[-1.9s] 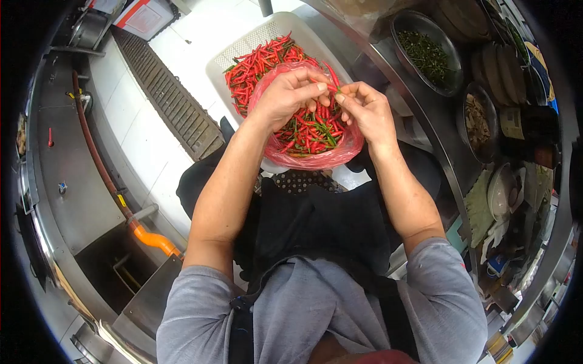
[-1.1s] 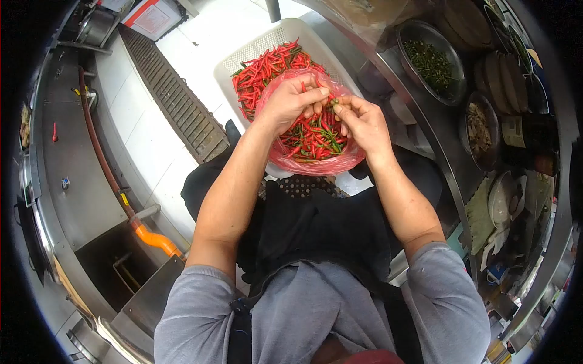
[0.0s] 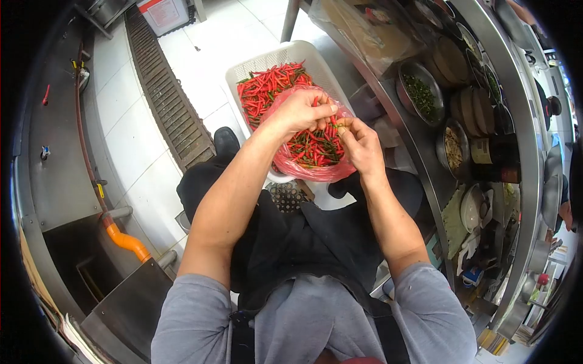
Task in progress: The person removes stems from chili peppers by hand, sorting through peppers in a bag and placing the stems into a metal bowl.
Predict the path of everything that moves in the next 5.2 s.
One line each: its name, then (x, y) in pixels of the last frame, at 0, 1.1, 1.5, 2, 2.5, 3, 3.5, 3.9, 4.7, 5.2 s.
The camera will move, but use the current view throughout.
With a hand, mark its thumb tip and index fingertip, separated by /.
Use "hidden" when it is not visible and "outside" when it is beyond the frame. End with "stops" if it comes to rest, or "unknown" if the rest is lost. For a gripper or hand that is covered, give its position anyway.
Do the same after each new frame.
handful of red chili peppers: (322, 111) (317, 101) (294, 90) (289, 91) (305, 106) (321, 122) (324, 119) (307, 103) (308, 111) (311, 118)
left hand: (338, 107)/(331, 114) (322, 91)/(328, 91) (306, 75)/(309, 74) (303, 82)/(304, 81) (302, 89)/(303, 88) (336, 112)/(336, 114) (336, 105)/(336, 110) (318, 81)/(318, 88) (316, 88)/(316, 91) (322, 107)/(320, 109)
right hand: (339, 128)/(335, 125) (397, 116)/(393, 108) (440, 88)/(441, 82) (316, 143)/(303, 132) (327, 144)/(324, 139) (340, 131)/(337, 131) (335, 129)/(333, 125) (435, 95)/(438, 86) (340, 123)/(337, 121) (347, 125)/(347, 133)

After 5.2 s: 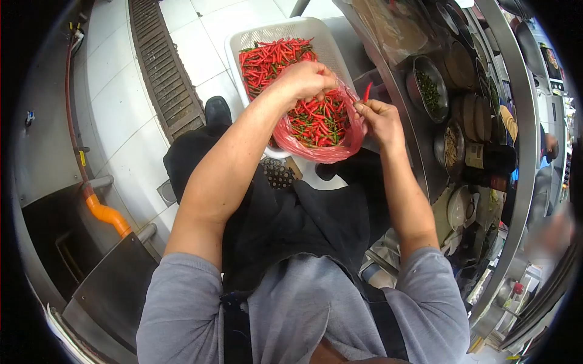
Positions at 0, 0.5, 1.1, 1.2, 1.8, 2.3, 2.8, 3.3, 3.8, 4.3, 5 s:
handful of red chili peppers: (323, 95) (324, 102) (337, 115) (327, 95) hidden hidden hidden hidden hidden hidden hidden
left hand: (336, 85)/(332, 87) (344, 90)/(342, 96) (350, 104)/(344, 108) (345, 89)/(338, 92) (302, 59)/(291, 49) (272, 80)/(271, 70) (280, 96)/(284, 96) (335, 113)/(335, 105) (316, 120)/(318, 108) (337, 126)/(333, 115) (356, 123)/(351, 118)
right hand: (356, 107)/(355, 115) (340, 117)/(341, 109) (334, 134)/(334, 130) (335, 138)/(331, 131) (449, 94)/(454, 85) (362, 118)/(361, 110) (384, 128)/(382, 120) (386, 129)/(382, 120) (383, 131)/(382, 122) (377, 130)/(378, 117) (367, 130)/(362, 126)

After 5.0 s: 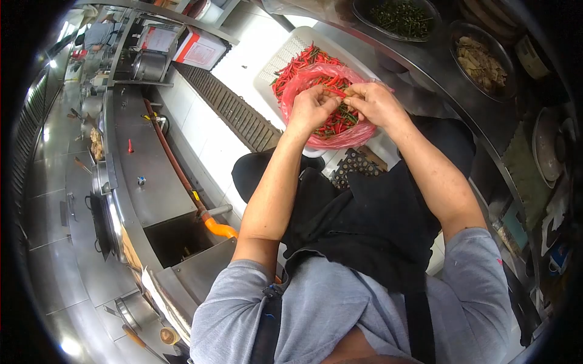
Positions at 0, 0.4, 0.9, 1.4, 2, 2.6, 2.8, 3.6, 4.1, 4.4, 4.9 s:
handful of red chili peppers: (333, 92) (327, 95) (337, 97) (329, 111) (305, 129) (287, 117) (288, 114) (310, 122) (306, 116) (304, 111) (301, 110)
green chili pepper: hidden hidden hidden hidden hidden hidden hidden (326, 112) (315, 124) (317, 120) (308, 129)
left hand: (337, 100)/(334, 97) (337, 96)/(333, 91) (328, 86)/(334, 88) (337, 99)/(337, 98) (308, 120)/(308, 121) (288, 102)/(290, 105) (287, 99)/(288, 102) (314, 108)/(317, 112) (307, 106)/(312, 103) (303, 101)/(308, 101) (294, 101)/(300, 100)
right hand: (347, 99)/(346, 98) (348, 97)/(346, 97) (350, 101)/(347, 97) (347, 103)/(349, 103) (339, 130)/(329, 127) (328, 78)/(324, 66) (332, 110)/(334, 100) (328, 103)/(329, 104) (318, 110)/(319, 114) (318, 107)/(319, 110) (308, 113)/(309, 114)

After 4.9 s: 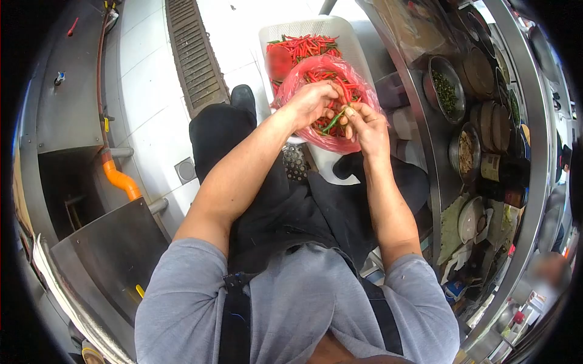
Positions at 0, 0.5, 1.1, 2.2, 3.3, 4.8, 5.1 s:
handful of red chili peppers: (335, 100) (329, 97) (327, 96) hidden (330, 99) (328, 116) (330, 115)
bunch of green chili stems: hidden hidden hidden hidden (348, 110) (344, 121) (342, 120)
left hand: (336, 88)/(341, 90) (344, 91)/(340, 93) (337, 82)/(336, 84) (333, 92)/(331, 92) (341, 97)/(340, 92) (343, 102)/(346, 104) (344, 102)/(344, 105)
right hand: (347, 110)/(343, 110) (349, 109)/(344, 111) (422, 95)/(420, 90) (375, 112)/(373, 113) (350, 111)/(345, 114) (345, 124)/(343, 119) (345, 123)/(343, 118)

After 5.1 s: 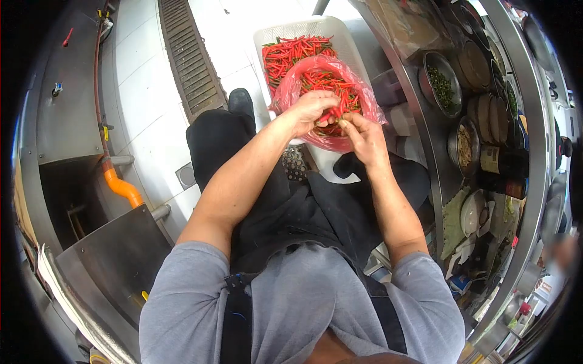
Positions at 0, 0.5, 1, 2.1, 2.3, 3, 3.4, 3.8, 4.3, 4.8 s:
handful of red chili peppers: (328, 115) (328, 111) (335, 107) (331, 101) (329, 100) (333, 108) (339, 108) (303, 50) hidden hidden
bunch of green chili stems: (340, 119) (346, 109) (350, 110) (349, 110) (350, 106) (348, 113) (355, 110) (396, 96) hidden hidden
left hand: (341, 101)/(341, 104) (341, 95)/(337, 98) (346, 111)/(339, 102) (349, 100)/(347, 98) (347, 97)/(345, 96) (344, 95)/(344, 97) (351, 112)/(347, 107) (314, 54)/(311, 51) (316, 48)/(317, 38) (333, 103)/(334, 98)
right hand: (343, 122)/(341, 117) (347, 112)/(343, 111) (350, 110)/(347, 112) (350, 114)/(347, 114) (350, 108)/(346, 108) (351, 114)/(347, 115) (351, 109)/(346, 113) (400, 98)/(395, 96) (458, 81)/(459, 75) (356, 102)/(359, 100)

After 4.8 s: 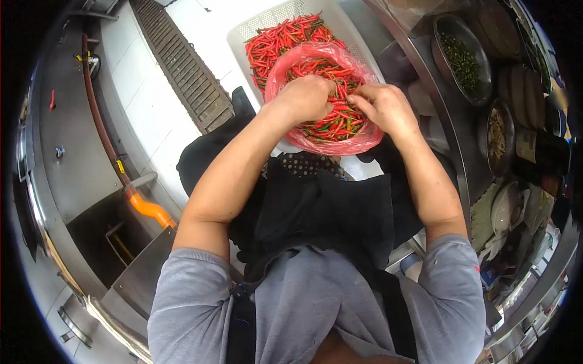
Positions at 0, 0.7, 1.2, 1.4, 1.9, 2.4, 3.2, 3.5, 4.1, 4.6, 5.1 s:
left hand: (327, 103)/(327, 95) (332, 86)/(330, 79) (325, 90)/(323, 82) (338, 84)/(336, 78) (344, 133)/(345, 136) (354, 151)/(349, 149) (357, 133)/(354, 135) (312, 114)/(311, 113) (241, 87)/(237, 85) (247, 106)/(245, 99) (259, 104)/(255, 100)
right hand: (352, 100)/(358, 95) (358, 107)/(357, 100) (370, 83)/(368, 79) (351, 81)/(346, 80) (361, 144)/(355, 138) (359, 164)/(355, 157) (374, 178)/(370, 167) (370, 153)/(369, 144) (393, 147)/(390, 140) (495, 81)/(500, 70) (342, 137)/(345, 121)

